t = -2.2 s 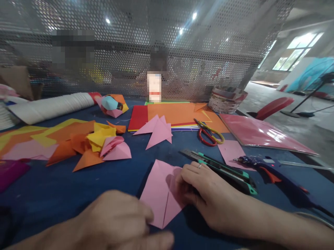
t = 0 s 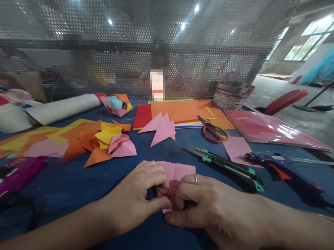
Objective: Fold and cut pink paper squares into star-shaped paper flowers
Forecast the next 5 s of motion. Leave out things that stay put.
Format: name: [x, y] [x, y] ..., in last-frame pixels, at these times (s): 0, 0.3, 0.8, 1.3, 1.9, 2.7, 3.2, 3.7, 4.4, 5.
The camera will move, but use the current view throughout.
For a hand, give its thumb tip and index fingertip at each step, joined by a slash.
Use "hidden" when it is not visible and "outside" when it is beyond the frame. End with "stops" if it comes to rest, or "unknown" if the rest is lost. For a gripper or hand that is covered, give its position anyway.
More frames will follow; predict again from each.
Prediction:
pink origami paper square: [174, 184] [173, 184] [172, 184] [172, 184] [172, 185] [172, 184] [171, 184] [172, 184] [171, 191] [172, 190]
left hand: [171, 196]/[162, 200] [174, 195]/[165, 188] [165, 187]/[160, 170] [158, 178]/[152, 173] [160, 194]/[156, 193] [160, 192]/[153, 187] [153, 180]/[147, 179] [151, 174]/[156, 180] [158, 209]/[167, 215] [165, 191]/[170, 175]
right hand: [195, 239]/[165, 222] [193, 235]/[165, 221] [194, 236]/[165, 222] [193, 237]/[166, 223] outside/[166, 224] [192, 239]/[167, 225] [194, 242]/[165, 225] [193, 239]/[166, 227] [180, 222]/[177, 212] [183, 181]/[179, 169]

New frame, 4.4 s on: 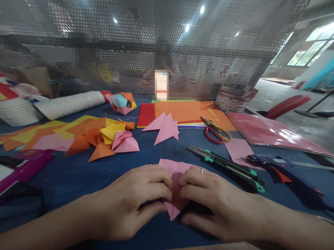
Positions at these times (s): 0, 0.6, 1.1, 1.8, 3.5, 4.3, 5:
pink origami paper square: [175, 187] [176, 187] [171, 194] [177, 181] [168, 178] [171, 179] [171, 181]
left hand: [163, 204]/[171, 210] [169, 188]/[174, 173] [161, 179]/[174, 172] [159, 191]/[177, 194] [162, 213]/[176, 210] [166, 216]/[182, 207] [168, 207]/[178, 213]
right hand: [183, 217]/[180, 208] [187, 179]/[182, 167] [201, 172]/[183, 164] [192, 190]/[189, 196] [174, 187]/[180, 186] [173, 189]/[182, 187] [178, 187]/[182, 176]

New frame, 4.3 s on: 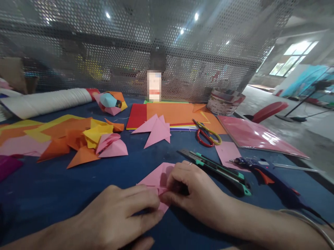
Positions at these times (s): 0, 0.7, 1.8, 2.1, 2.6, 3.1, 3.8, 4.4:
pink origami paper square: [160, 185] [161, 187] [159, 186] [160, 188] [160, 187] [166, 180] [167, 193] [161, 187]
left hand: [153, 228]/[171, 216] [156, 217]/[167, 223] [153, 219]/[164, 220] [153, 221]/[165, 224] [159, 234]/[166, 222] [137, 195]/[162, 196] [142, 210]/[163, 212] [135, 220]/[164, 217]
right hand: [163, 196]/[171, 193] [168, 192]/[173, 181] [167, 210]/[173, 182] [177, 191]/[172, 181] [179, 171]/[171, 160] [195, 189]/[171, 191] [183, 201]/[170, 210] [169, 190]/[176, 195]

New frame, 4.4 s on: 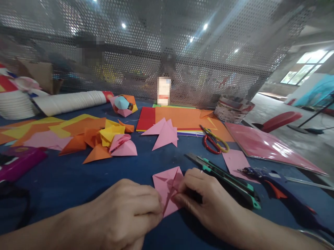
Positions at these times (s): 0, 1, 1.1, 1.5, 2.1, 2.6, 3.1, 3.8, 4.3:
pink origami paper square: [169, 190] [168, 190] [168, 189] [168, 187] [171, 189] [172, 190] [172, 189] [172, 176] [162, 172]
left hand: [145, 220]/[172, 220] [139, 220]/[171, 221] [143, 218]/[174, 217] [158, 227]/[176, 222] [155, 223]/[176, 224] [150, 221]/[174, 228] [152, 205]/[172, 212] [169, 175]/[181, 154] [167, 161]/[167, 159]
right hand: [176, 194]/[182, 200] [176, 193]/[182, 200] [176, 192]/[182, 199] [180, 192]/[181, 196] [186, 197]/[181, 189] [185, 196]/[183, 190] [185, 186]/[183, 185] [182, 158]/[178, 162] [166, 170]/[167, 173]

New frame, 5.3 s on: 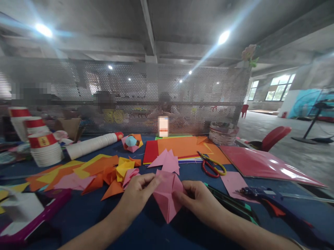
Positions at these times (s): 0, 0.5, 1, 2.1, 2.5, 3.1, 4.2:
pink origami paper square: [169, 194] [176, 180] [171, 185] [172, 184] [174, 190] [177, 190] [175, 198]
left hand: [164, 177]/[164, 188] [167, 180]/[159, 172] [163, 181]/[163, 172] [166, 191]/[167, 178] [167, 192]/[169, 181] [167, 194]/[174, 187] [165, 192]/[167, 178]
right hand: [174, 192]/[182, 205] [179, 180]/[182, 190] [175, 187]/[176, 195] [176, 186]/[178, 193] [175, 188]/[179, 196] [177, 189]/[176, 194] [183, 202]/[185, 209]

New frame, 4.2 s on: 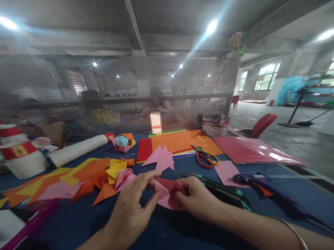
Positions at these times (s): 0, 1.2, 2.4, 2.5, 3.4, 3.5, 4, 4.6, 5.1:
pink origami paper square: [169, 193] [168, 200] [161, 184] [161, 184] [157, 198] [156, 195] [157, 197] [162, 195] [161, 197]
left hand: [158, 188]/[160, 174] [158, 201]/[165, 204] [172, 194]/[162, 210] [171, 194]/[162, 207] [162, 187]/[163, 187] [161, 185]/[163, 184] [166, 193]/[163, 194] [170, 190]/[174, 194] [172, 193]/[171, 198]
right hand: [177, 196]/[180, 203] [179, 200]/[167, 198] [169, 186]/[173, 195] [169, 185]/[172, 194] [167, 193]/[169, 197] [172, 194]/[167, 185] [166, 199]/[163, 205] [173, 190]/[173, 198] [174, 192]/[173, 180]

